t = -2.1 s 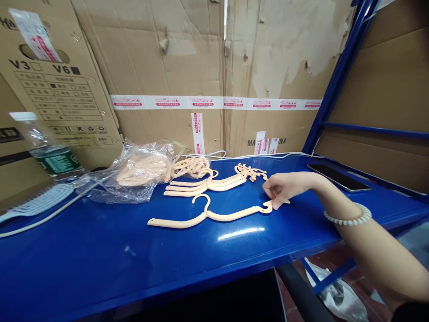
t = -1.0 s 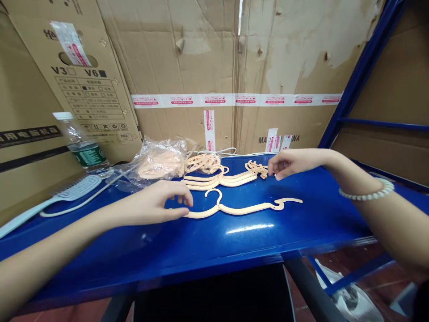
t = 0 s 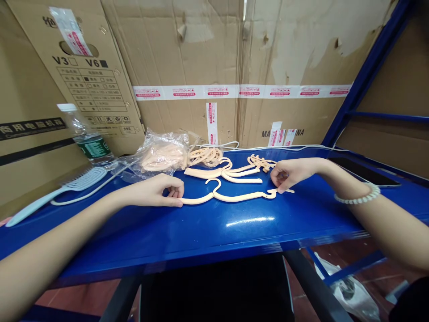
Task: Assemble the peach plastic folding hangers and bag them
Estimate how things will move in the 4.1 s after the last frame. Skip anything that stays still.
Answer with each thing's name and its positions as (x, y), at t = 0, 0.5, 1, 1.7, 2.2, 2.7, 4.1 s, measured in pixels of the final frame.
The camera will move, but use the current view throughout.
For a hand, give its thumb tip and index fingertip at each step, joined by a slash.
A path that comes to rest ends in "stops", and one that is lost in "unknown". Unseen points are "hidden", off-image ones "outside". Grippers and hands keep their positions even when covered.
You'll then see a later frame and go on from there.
peach plastic folding hanger: (222, 174) (221, 175) (222, 174) (220, 169) (215, 166) (211, 169) (217, 172)
peach plastic hanger clip: hidden hidden hidden hidden hidden (267, 162) (255, 161)
left hand: (184, 206)/(176, 203) (188, 182)/(196, 175) (185, 179)/(193, 174) (190, 180)/(195, 173) (199, 185)/(207, 180) (194, 181)/(202, 179) (196, 185)/(202, 185)
right hand: (280, 197)/(283, 191) (254, 185)/(253, 180) (254, 185)/(255, 183) (256, 176)/(260, 175) (255, 177)/(258, 175) (272, 174)/(262, 167) (252, 167)/(250, 167)

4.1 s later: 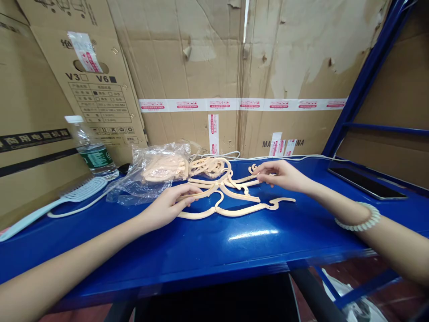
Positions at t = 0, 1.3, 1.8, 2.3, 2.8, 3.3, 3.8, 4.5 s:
peach plastic folding hanger: (221, 184) (213, 184) (215, 184) (217, 180) (208, 168) (214, 202) (219, 215) (224, 212)
peach plastic hanger clip: (257, 173) (263, 176) (262, 178) (266, 173) (272, 163) (278, 192) (281, 209) (276, 203)
left hand: (199, 198)/(204, 197) (191, 194)/(195, 192) (191, 194)/(197, 191) (197, 194)/(202, 193) (194, 192)/(197, 188) (182, 212)/(178, 213) (185, 222)/(180, 227) (186, 218)/(191, 218)
right hand: (255, 179)/(253, 178) (260, 186)/(260, 186) (257, 189)/(261, 190) (255, 191)/(262, 185) (260, 175)/(258, 171) (283, 191)/(277, 190) (284, 210)/(286, 205) (262, 218)/(259, 210)

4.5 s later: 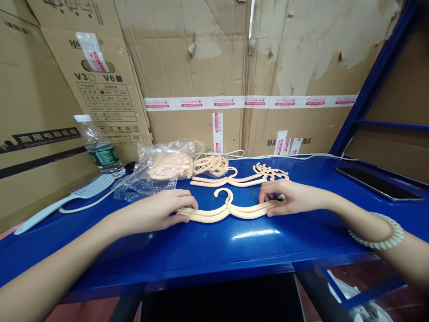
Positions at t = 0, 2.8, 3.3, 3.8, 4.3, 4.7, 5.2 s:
peach plastic folding hanger: (229, 182) (229, 182) (228, 182) (227, 183) (226, 182) (226, 172) (226, 184)
peach plastic hanger clip: (282, 202) (290, 200) stops
left hand: (191, 216)/(196, 216) (195, 192)/(202, 191) (198, 186)/(206, 184) (196, 185)/(203, 184) (198, 185)/(200, 188) (194, 184)/(193, 185) (189, 191)/(195, 190)

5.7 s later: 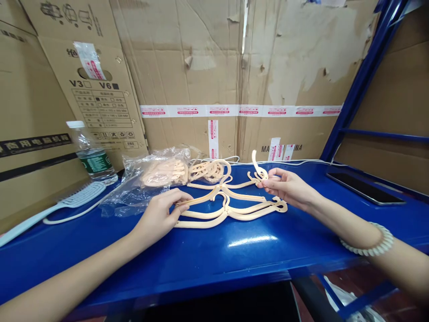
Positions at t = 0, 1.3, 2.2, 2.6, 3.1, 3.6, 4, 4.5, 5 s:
peach plastic folding hanger: (220, 190) (221, 189) (218, 181) (214, 179) (230, 220) (231, 218) (226, 212) stops
peach plastic hanger clip: (259, 172) (268, 179) (273, 170) (276, 173) (291, 205) (289, 211) (281, 205) stops
left hand: (187, 203)/(191, 204) (186, 201)/(191, 201) (191, 206)/(195, 204) (186, 205)/(189, 205) (185, 229)/(186, 234) (190, 228)/(190, 234) (188, 218)/(186, 222) (186, 219)/(188, 219) (188, 226)/(184, 227)
right hand: (263, 183)/(263, 178) (262, 190)/(268, 188) (264, 182)/(262, 177) (274, 169)/(271, 169) (296, 202)/(293, 203) (292, 211)/(294, 207) (285, 205)/(288, 203) (285, 206)/(282, 200) (271, 217)/(271, 211)

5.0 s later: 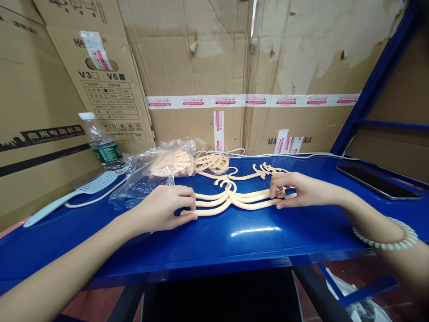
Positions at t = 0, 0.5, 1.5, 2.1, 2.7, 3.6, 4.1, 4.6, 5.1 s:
peach plastic hanger clip: (284, 198) (282, 196) (281, 194) (283, 195) (282, 194) (286, 195) (290, 198) (296, 211) (296, 211)
left hand: (195, 213)/(191, 214) (192, 209)/(191, 212) (190, 207)/(190, 211) (192, 203)/(190, 206) (191, 204)/(189, 204) (198, 215)/(195, 208) (193, 207)/(188, 210) (193, 208)/(195, 204) (193, 204)/(194, 199)
right hand: (276, 207)/(275, 202) (268, 205)/(268, 203) (269, 204)/(270, 201) (270, 203)/(273, 204) (269, 200)/(267, 195) (279, 168)/(281, 171) stops

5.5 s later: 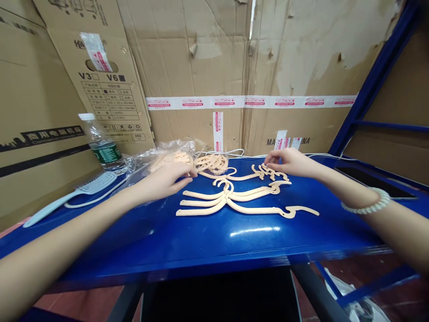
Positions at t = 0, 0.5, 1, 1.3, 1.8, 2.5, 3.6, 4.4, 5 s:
peach plastic folding hanger: (226, 201) (226, 201) (227, 201) (227, 206) (228, 201) (238, 204) (233, 200) stops
peach plastic folding hanger: (228, 177) (228, 177) (228, 177) (228, 177) (228, 177) (228, 177) (228, 177) (229, 176) (223, 165)
peach plastic hanger clip: (294, 211) (294, 211) (293, 207) (290, 206) (290, 202) (301, 205) (294, 201) stops
left hand: (192, 179)/(195, 180) (209, 179)/(217, 179) (227, 181)/(237, 181) (242, 194)/(251, 196) (226, 174)/(238, 176) (190, 204)/(192, 204) (189, 199)/(192, 197) (210, 181)/(215, 179) (217, 168)/(214, 170)
right hand: (267, 166)/(266, 168) (265, 177)/(262, 178) (281, 212)/(287, 215) (282, 211)/(286, 211) (283, 206)/(281, 206) (293, 211)/(295, 211) (284, 204)/(283, 205) (268, 173)/(260, 175) (261, 173)/(256, 176)

